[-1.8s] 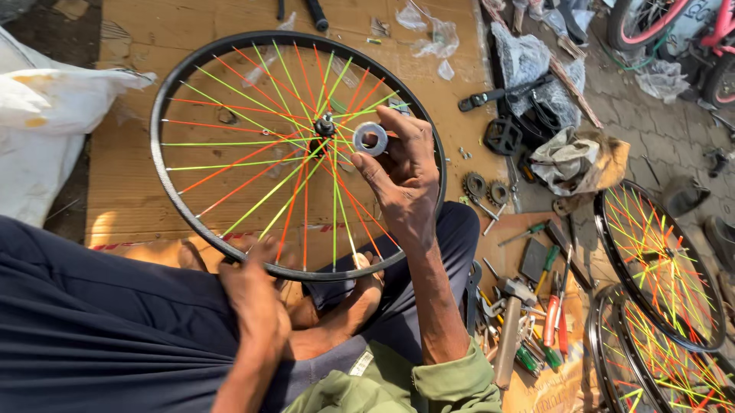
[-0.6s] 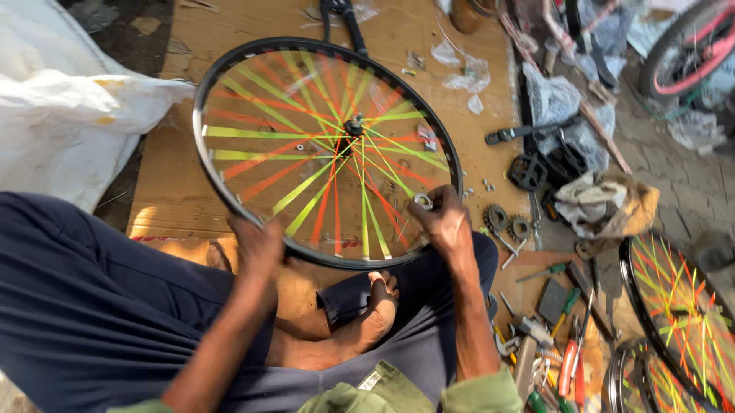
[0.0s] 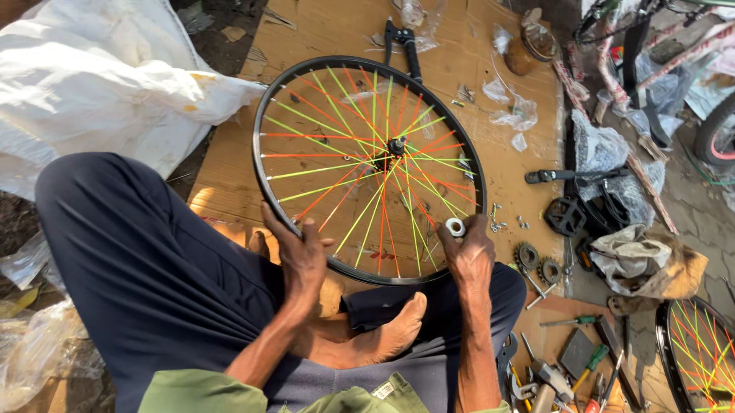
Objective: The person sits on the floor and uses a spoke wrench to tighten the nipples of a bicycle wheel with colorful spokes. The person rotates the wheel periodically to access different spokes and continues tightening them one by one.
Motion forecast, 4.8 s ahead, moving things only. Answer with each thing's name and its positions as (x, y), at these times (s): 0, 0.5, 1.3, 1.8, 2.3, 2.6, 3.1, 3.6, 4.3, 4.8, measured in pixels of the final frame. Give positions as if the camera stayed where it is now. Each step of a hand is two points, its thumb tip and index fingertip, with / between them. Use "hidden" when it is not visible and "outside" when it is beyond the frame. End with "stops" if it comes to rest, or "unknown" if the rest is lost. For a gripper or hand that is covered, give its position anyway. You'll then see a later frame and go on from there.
black bicycle wheel with orange and yellow spokes: (371, 169) (371, 170) (379, 176) (378, 173) (408, 180) (407, 180) (404, 172) (405, 170) (425, 190) (427, 194)
round silver spoke wrench: (455, 227) (431, 231) (439, 229) (412, 196) (401, 156) (374, 142) (334, 145) (317, 142) (330, 146) (329, 148)
left hand: (307, 216)/(265, 197) (288, 191)/(263, 174) (327, 234)/(296, 221) (311, 195)/(277, 169) (346, 191)/(315, 163) (311, 156)/(296, 150) (286, 146)/(300, 146) (287, 138)/(305, 149) (327, 151)/(330, 139) (331, 158)/(327, 142)
right hand: (438, 227)/(464, 226) (415, 231)/(441, 228) (423, 231)/(442, 221) (400, 211)/(413, 180) (393, 173)/(405, 142) (362, 153)/(377, 135) (327, 152)/(334, 136) (314, 148)/(325, 148) (327, 151)/(333, 144) (326, 153)/(330, 151)

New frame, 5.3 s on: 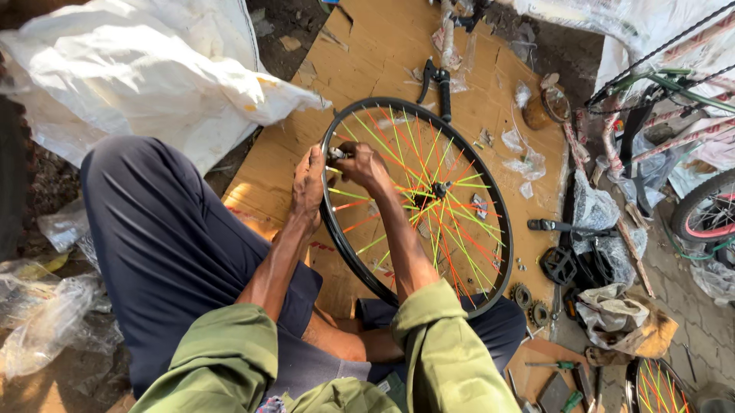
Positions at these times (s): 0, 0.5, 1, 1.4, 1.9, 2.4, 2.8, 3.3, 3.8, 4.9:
round silver spoke wrench: (336, 154) (337, 159) (334, 159) (335, 165) (353, 163) (336, 182) (334, 176) stops
left hand: (314, 146)/(331, 150) (313, 153)/(325, 158) (314, 156)/(325, 160) (317, 155)/(324, 163) (314, 156)/(317, 178) (316, 158)/(314, 185) stops
right hand: (329, 161)/(337, 162) (331, 167)/(338, 165) (335, 158)/(340, 155) (329, 165)/(335, 166) (345, 174)/(353, 161) (334, 186)/(338, 175) (331, 183)/(341, 173) (332, 186)/(341, 176) (329, 189)/(334, 182) (326, 189)/(334, 178)

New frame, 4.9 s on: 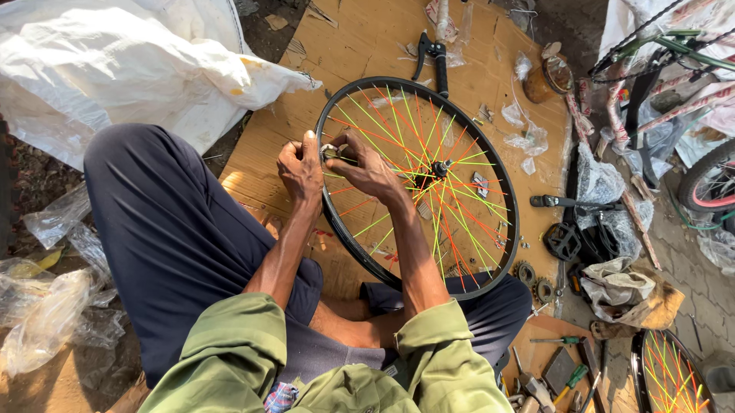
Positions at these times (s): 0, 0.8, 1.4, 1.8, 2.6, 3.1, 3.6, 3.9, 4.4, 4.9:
round silver spoke wrench: (330, 153) (331, 155) (343, 141) (334, 131) (335, 132) (333, 135) (332, 137) (334, 134) (333, 135) (329, 138)
left hand: (309, 132)/(311, 159) (307, 135)/(312, 159) (333, 164)/(319, 136) (316, 135)/(320, 127) (308, 140)/(319, 148) (302, 141)/(319, 153) stops
right hand: (327, 162)/(335, 151) (326, 168)/(339, 156) (339, 143)/(335, 131) (328, 140)/(340, 148) (330, 142)/(334, 136) (325, 142)/(333, 148) (327, 143)/(333, 144) (326, 142)/(333, 137) (328, 143)/(337, 140) (322, 144)/(336, 139)

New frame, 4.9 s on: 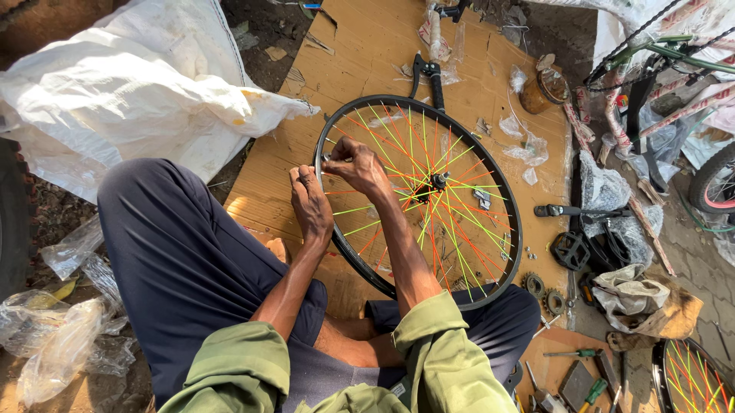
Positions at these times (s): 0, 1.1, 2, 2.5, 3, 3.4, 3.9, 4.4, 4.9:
round silver spoke wrench: (327, 158) (332, 158) (333, 175) (333, 176) (332, 179) (334, 178) (335, 177) (345, 169) (335, 162)
left hand: (300, 167)/(315, 175) (305, 165)/(326, 164) (302, 170)/(317, 178) (301, 170)/(317, 178) (300, 171)/(316, 178) (300, 171)/(316, 180) (317, 187)/(319, 184) (336, 187)/(321, 158) (306, 166)/(318, 163)
right hand: (321, 164)/(335, 159) (323, 166)/(330, 168) (337, 183)/(333, 164) (331, 180)/(340, 168) (331, 185)/(339, 171) (329, 182)/(340, 167) (328, 188)/(339, 176) (343, 173)/(341, 157) (333, 167)/(330, 152)

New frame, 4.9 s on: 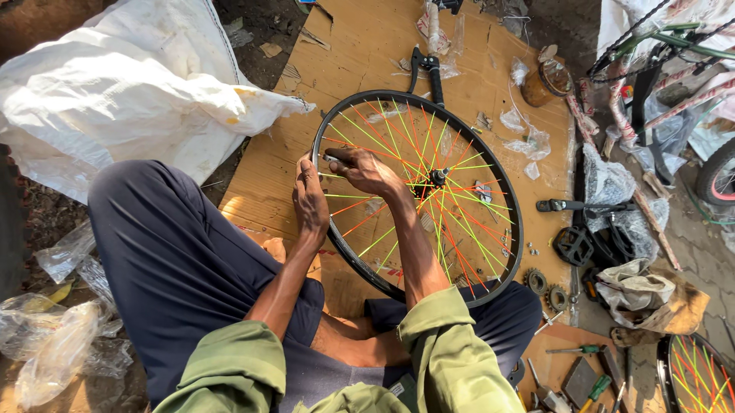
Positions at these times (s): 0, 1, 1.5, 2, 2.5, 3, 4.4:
round silver spoke wrench: (332, 159) (327, 159) (328, 159) (325, 161) (326, 158) (338, 159) (326, 181)
left hand: (301, 164)/(315, 160) (300, 164)/(318, 155) (299, 164)/(320, 158) (298, 164)/(317, 158) (297, 166)/(317, 164) (294, 169)/(308, 178) (292, 170)/(306, 177)
right hand: (330, 164)/(327, 149) (322, 165)/(328, 157) (327, 169)/(332, 163) (324, 169)/(330, 166) (318, 167)/(326, 159) (333, 174)/(342, 159) (323, 192)/(330, 176)

